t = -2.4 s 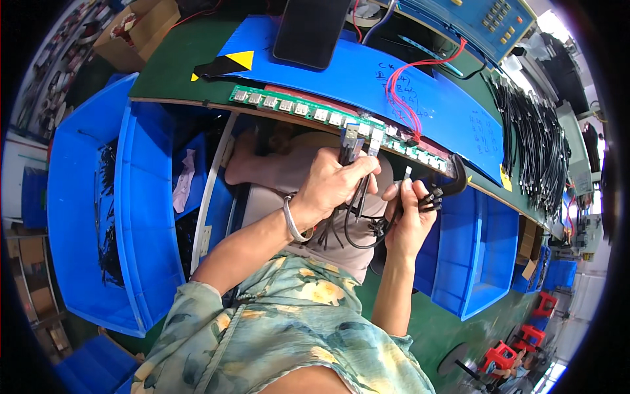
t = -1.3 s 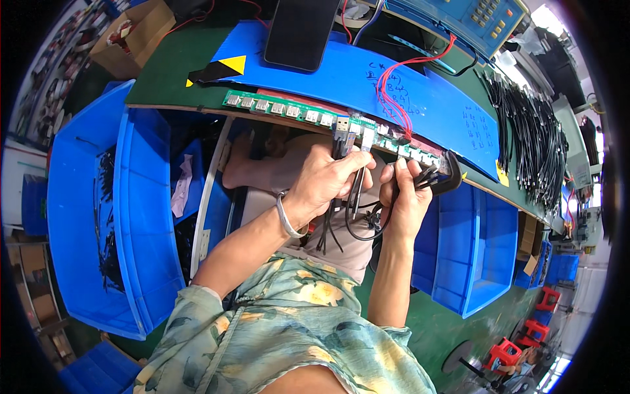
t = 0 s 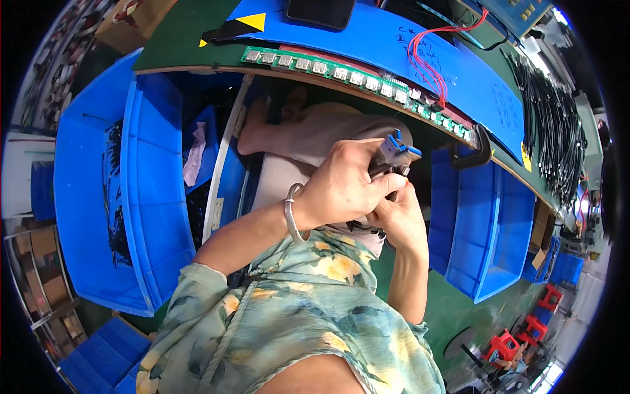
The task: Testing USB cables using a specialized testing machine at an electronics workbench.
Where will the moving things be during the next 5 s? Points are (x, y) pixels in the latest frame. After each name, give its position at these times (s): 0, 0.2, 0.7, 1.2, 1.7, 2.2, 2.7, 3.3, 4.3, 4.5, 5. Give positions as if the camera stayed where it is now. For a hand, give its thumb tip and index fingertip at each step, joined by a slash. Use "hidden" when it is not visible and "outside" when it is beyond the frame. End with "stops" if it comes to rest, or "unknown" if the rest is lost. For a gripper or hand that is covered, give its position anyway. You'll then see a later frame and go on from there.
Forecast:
bunch of black USB cables: (388, 160) (375, 147) (357, 147) (317, 133) (306, 187) (357, 136) (358, 125) (362, 119) (362, 119) (361, 118) (355, 136)
thick bundle of black USB cables: (396, 192) (425, 188) (457, 190) (456, 222) (478, 245) (465, 213) (455, 198) (455, 188) (455, 159) (454, 159) (432, 190)
left hand: (395, 180)/(400, 163) (399, 159)/(403, 154) (388, 163)/(395, 173) (358, 127)/(370, 136) (345, 189)/(352, 208) (393, 136)/(395, 146) (395, 126)/(396, 138) (400, 121)/(398, 133) (398, 118)/(400, 129) (397, 118)/(399, 129) (389, 140)/(390, 151)
right hand: (364, 191)/(367, 199) (398, 186)/(397, 202) (419, 169)/(421, 162) (424, 196)/(413, 216) (482, 218)/(468, 217) (451, 183)/(441, 195) (436, 169)/(426, 180) (434, 160)/(425, 172) (433, 135)/(428, 144) (435, 135)/(426, 146) (431, 172)/(399, 184)

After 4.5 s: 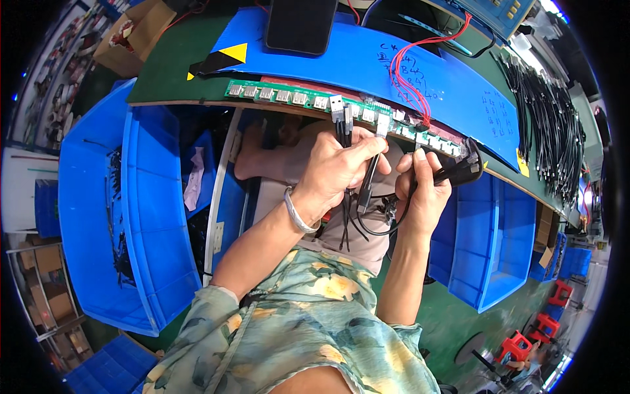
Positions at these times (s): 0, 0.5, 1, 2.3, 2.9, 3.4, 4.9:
bunch of black USB cables: (345, 144) (340, 162) (363, 198) (274, 221) (319, 179) (343, 147) (341, 139)
thick bundle of black USB cables: (443, 176) (422, 210) (434, 213) (428, 249) (459, 220) (467, 221) (435, 179)
left hand: (381, 141)/(384, 151) (373, 165)/(376, 174) (379, 217)/(383, 226) (300, 230)/(318, 241) (357, 183)/(361, 192) (380, 147)/(383, 158) (379, 143)/(378, 154)
right hand: (422, 154)/(413, 165) (420, 191)/(388, 205) (394, 197)/(391, 189) (421, 225)/(405, 236) (458, 193)/(447, 201) (448, 185)/(441, 199) (411, 159)/(409, 174)

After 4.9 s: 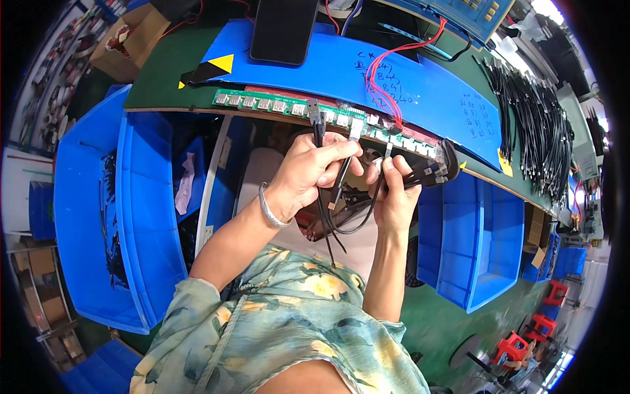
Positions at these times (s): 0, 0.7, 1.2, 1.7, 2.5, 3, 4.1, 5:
bunch of black USB cables: (319, 143) (319, 145) (320, 146) (311, 162) (348, 186) (288, 173) (246, 227) (303, 164)
thick bundle of black USB cables: (411, 179) (414, 176) (408, 172) (390, 230) (397, 193) (422, 199) (417, 239) (421, 201)
left hand: (354, 146)/(354, 156) (351, 147)/(359, 155) (352, 147)/(357, 155) (335, 161)/(347, 170) (354, 197)/(359, 199) (307, 173)/(318, 159) (273, 220)/(284, 228) (341, 166)/(349, 170)
right hand: (388, 160)/(386, 175) (394, 156)/(391, 175) (396, 154)/(382, 171) (403, 221)/(368, 224) (362, 180)/(365, 183) (388, 175)/(391, 169) (418, 213)/(404, 219) (404, 176)/(403, 194)

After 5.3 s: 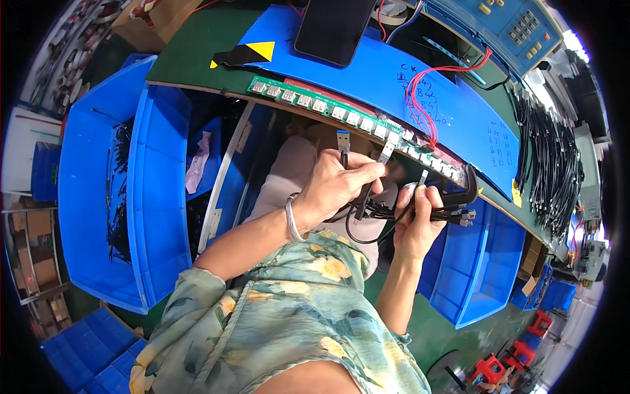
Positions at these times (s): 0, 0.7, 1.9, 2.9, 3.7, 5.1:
bunch of black USB cables: (345, 163) (350, 155) (340, 160) (303, 219) (366, 196) (349, 187)
thick bundle of black USB cables: (433, 214) (433, 201) (404, 253) (425, 254) (428, 223) (417, 195)
left hand: (379, 169)/(382, 175) (385, 159)/(384, 173) (349, 152)/(365, 159) (302, 197)/(328, 204) (385, 164)/(389, 176) (367, 157)/(372, 166)
right hand: (420, 187)/(417, 207) (417, 176)/(414, 189) (411, 230)/(409, 252) (423, 229)/(411, 239) (422, 198)/(417, 213) (403, 180)/(394, 193)

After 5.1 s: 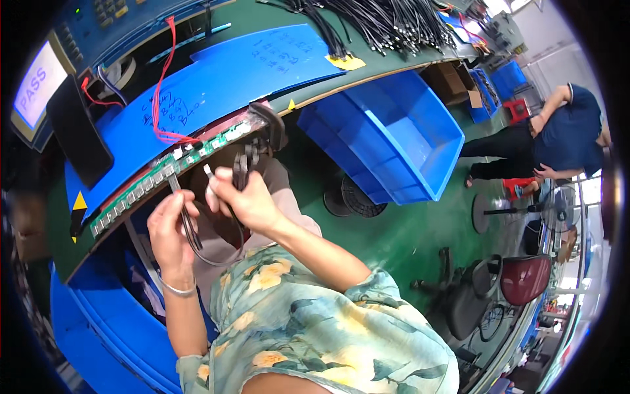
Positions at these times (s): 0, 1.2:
thick bundle of black USB cables: (241, 175) (245, 229)
left hand: (181, 195)/(194, 194) (270, 229)/(264, 231)
right hand: (218, 179)/(222, 195) (230, 217)/(231, 210)

